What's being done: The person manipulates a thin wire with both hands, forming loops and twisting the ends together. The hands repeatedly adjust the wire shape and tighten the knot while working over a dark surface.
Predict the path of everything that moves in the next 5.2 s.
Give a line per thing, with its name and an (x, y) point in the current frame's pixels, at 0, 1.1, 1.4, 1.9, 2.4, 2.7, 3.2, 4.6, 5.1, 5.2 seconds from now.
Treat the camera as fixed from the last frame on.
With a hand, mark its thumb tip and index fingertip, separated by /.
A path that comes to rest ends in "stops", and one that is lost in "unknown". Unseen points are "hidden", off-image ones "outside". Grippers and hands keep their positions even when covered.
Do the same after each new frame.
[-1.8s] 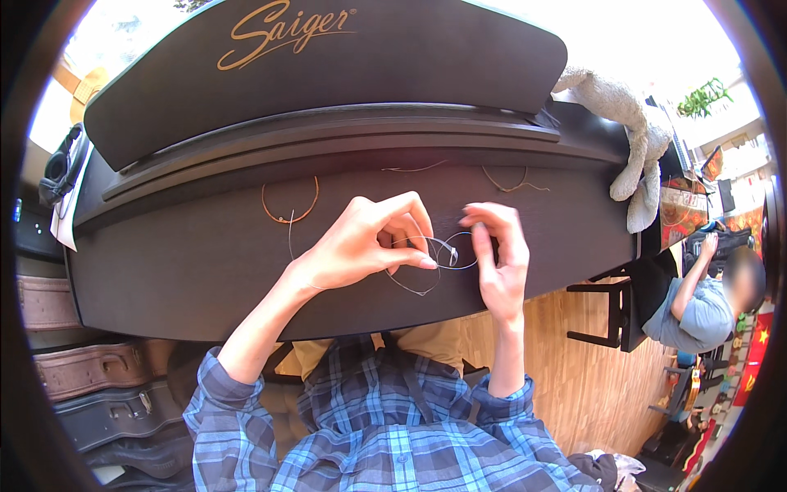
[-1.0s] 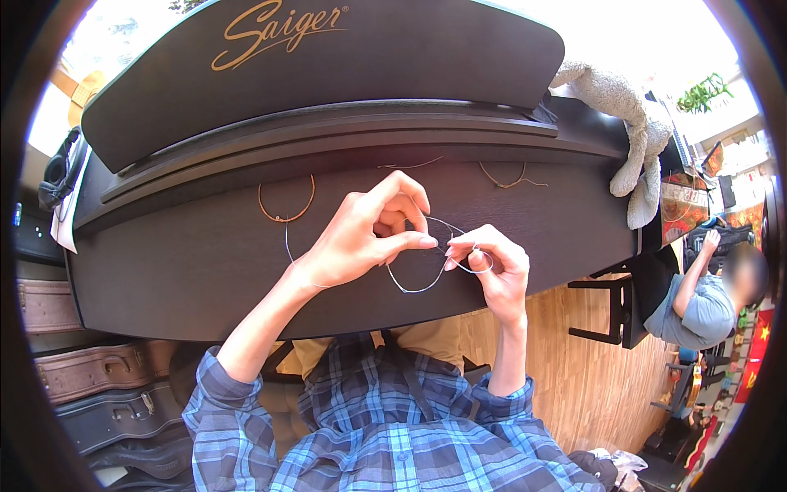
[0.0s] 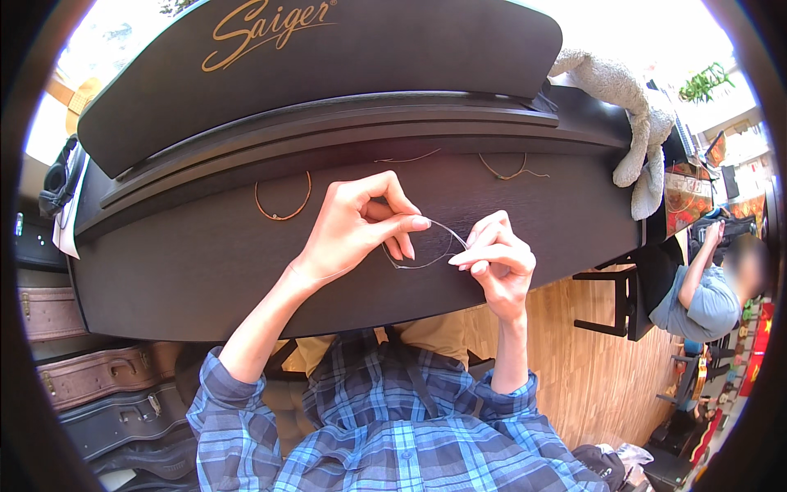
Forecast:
thin silver wire string: (448, 246) (431, 234) (450, 236) (440, 267) (422, 273) (428, 269) (450, 247) (443, 229) (443, 241) (443, 243)
left hand: (418, 220)/(404, 219) (427, 249)/(418, 232) (430, 258)/(421, 243) (423, 250)/(415, 239) (424, 240)/(412, 240) (419, 237)/(403, 239) (416, 230)/(388, 233) (410, 186)/(420, 204) (434, 229)/(438, 214) (437, 233)/(437, 220)
right hand: (464, 271)/(456, 258) (442, 245)/(485, 220) (494, 220)/(524, 193) (462, 247)/(454, 246) (445, 240)/(438, 227) (448, 244)/(449, 231) (539, 243)/(516, 221) (471, 239)/(469, 235) (449, 238)/(456, 227) (443, 240)/(458, 222)

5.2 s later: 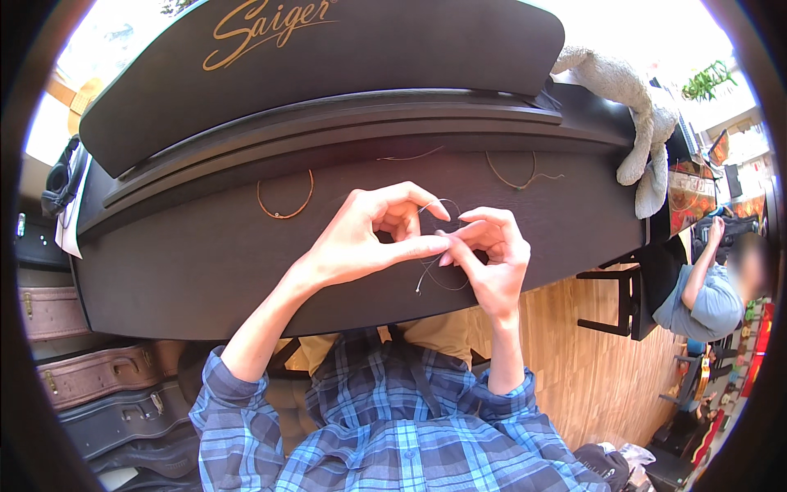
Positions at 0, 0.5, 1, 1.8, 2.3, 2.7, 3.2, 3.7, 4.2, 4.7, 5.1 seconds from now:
thin silver wire string: (445, 241) (447, 238) (441, 265) (450, 228) (463, 222) (473, 212) (443, 206) (439, 200) (444, 207) stops
left hand: (439, 231)/(440, 218) (424, 208)/(429, 220) (431, 224)/(434, 231) (441, 223)/(428, 196) (426, 204)/(417, 185) (413, 187)/(414, 177) (397, 171)/(409, 179) (399, 173)/(408, 183) (407, 180)/(414, 190) (409, 184)/(416, 191) (413, 189)/(418, 192)
right hand: (446, 238)/(461, 220) (488, 216)/(461, 216) (454, 254)/(463, 202) (517, 224)/(474, 206) (531, 216)/(523, 183) (553, 226)/(557, 216) (548, 226)/(550, 210) (460, 230)/(461, 200) (454, 229)/(456, 227) (475, 227)/(476, 221) (466, 233)/(464, 225)

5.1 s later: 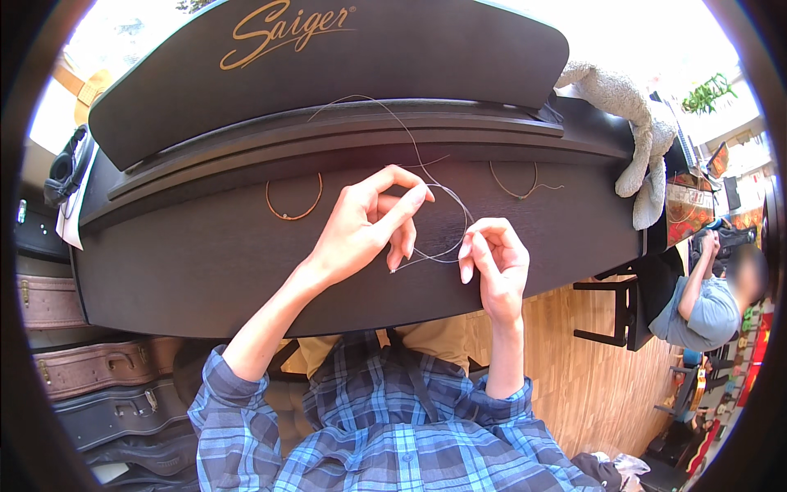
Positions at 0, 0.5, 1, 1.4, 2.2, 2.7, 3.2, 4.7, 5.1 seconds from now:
thin silver wire string: (453, 215) (447, 220) (442, 249) (442, 265) (471, 246) (470, 236) (466, 227) (440, 242) (458, 208)
left hand: (420, 195)/(425, 199) (435, 214)/(432, 210) (436, 221)/(437, 233) (442, 239)/(443, 248) (440, 292)/(455, 242) (437, 247)/(439, 245) (416, 206)/(415, 223) (428, 227)/(428, 247) (400, 176)/(409, 202)
right hand: (470, 240)/(468, 232) (456, 240)/(462, 233) (468, 230)/(454, 220) (457, 241)/(456, 236) (531, 218)/(525, 219) (532, 219)/(523, 220) (514, 248)/(509, 246) (447, 246)/(444, 222) (491, 228)/(489, 209)

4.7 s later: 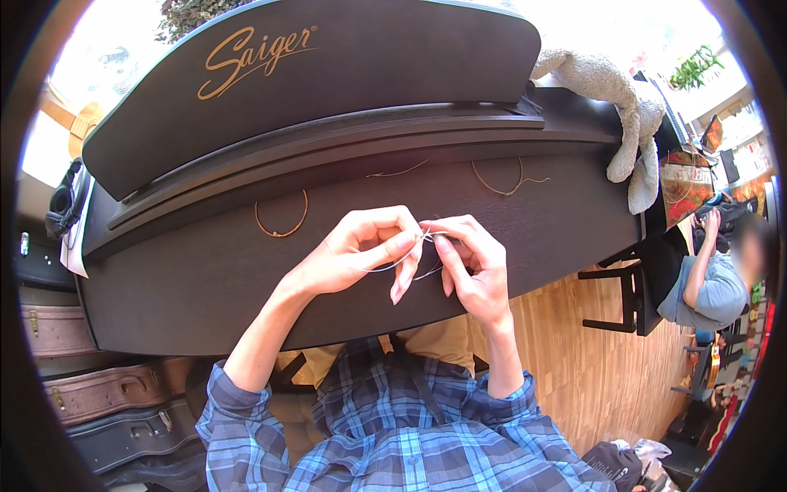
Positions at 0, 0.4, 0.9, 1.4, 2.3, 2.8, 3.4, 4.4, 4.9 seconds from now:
thin silver wire string: (425, 246) (440, 211) (425, 217) (427, 241) (433, 265) (429, 251) (433, 223) (441, 224) (444, 217)
left hand: (410, 233)/(413, 253) (379, 186)/(390, 210) (373, 182)/(386, 206) (403, 208)/(408, 228) (422, 251)/(423, 269) (412, 236)/(414, 256) (381, 188)/(392, 210) (390, 206)/(412, 204) (419, 247)/(428, 222)
right hand: (435, 249)/(430, 226) (478, 227)/(474, 209) (496, 230)/(503, 201) (448, 251)/(459, 243) (437, 255)/(445, 251) (436, 249)/(466, 213) (487, 228)/(511, 218) (454, 239)/(469, 232) (462, 238)/(471, 228)

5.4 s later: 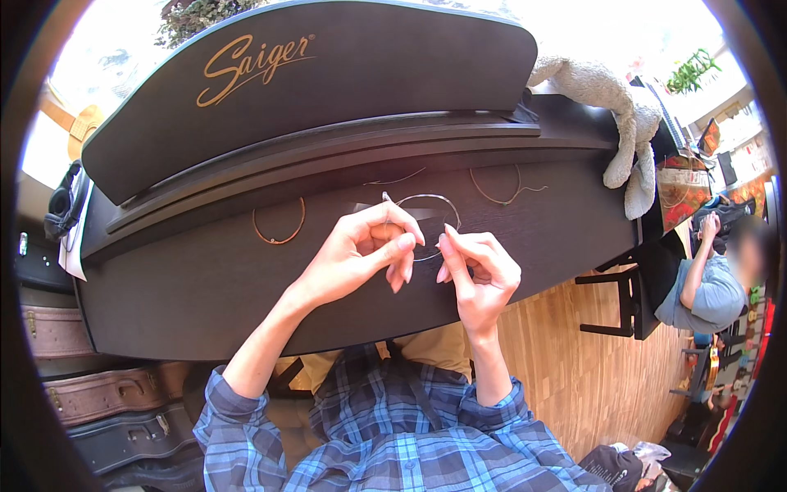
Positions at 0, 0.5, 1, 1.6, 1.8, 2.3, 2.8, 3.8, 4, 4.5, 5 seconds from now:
thin silver wire string: (430, 225) (412, 231) (404, 237) (403, 229) (405, 231) (421, 233) (446, 234) (446, 231) (440, 226) (437, 227) (436, 233)
left hand: (415, 245)/(418, 239) (413, 234)/(408, 230) (410, 233)/(405, 231) (408, 226)/(404, 219) (408, 227)/(405, 226) (414, 242)/(407, 245) (405, 231)/(404, 220) unknown
right hand: (441, 245)/(445, 228) (424, 254)/(425, 240) (425, 255)/(442, 227) (459, 231)/(464, 197) (450, 232)/(445, 206) (459, 231)/(464, 192) (489, 238)/(510, 230) (454, 245)/(476, 227) (450, 248)/(467, 230) stops

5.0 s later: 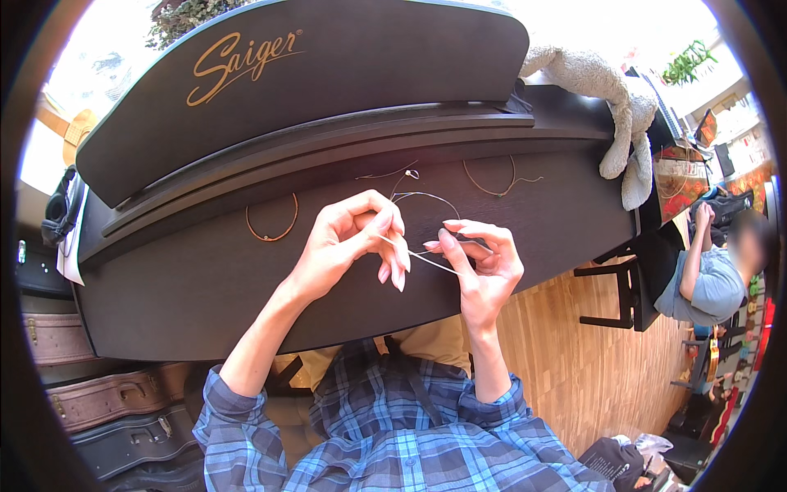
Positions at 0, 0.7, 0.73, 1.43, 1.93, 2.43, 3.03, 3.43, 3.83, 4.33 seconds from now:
thin silver wire string: (430, 226) (403, 233) (402, 233) (389, 235) (422, 221) (435, 234) (425, 229) (427, 229) (423, 240) (422, 236)
left hand: (385, 215)/(394, 232) (407, 232)/(399, 230) (407, 232)/(400, 229) (401, 221)/(383, 217) (406, 232)/(411, 224) (406, 230)/(407, 241) (388, 207)/(395, 231) (389, 207)/(397, 231) (388, 207)/(394, 230) (379, 199)/(386, 226)
right hand: (444, 241)/(461, 228) (421, 256)/(419, 243) (421, 256)/(418, 243) (420, 246)/(436, 203) (450, 224)/(450, 197) (493, 225)/(492, 196) (436, 247)/(459, 217) (454, 241)/(458, 221) (440, 263)/(439, 258) (422, 285)/(439, 281)

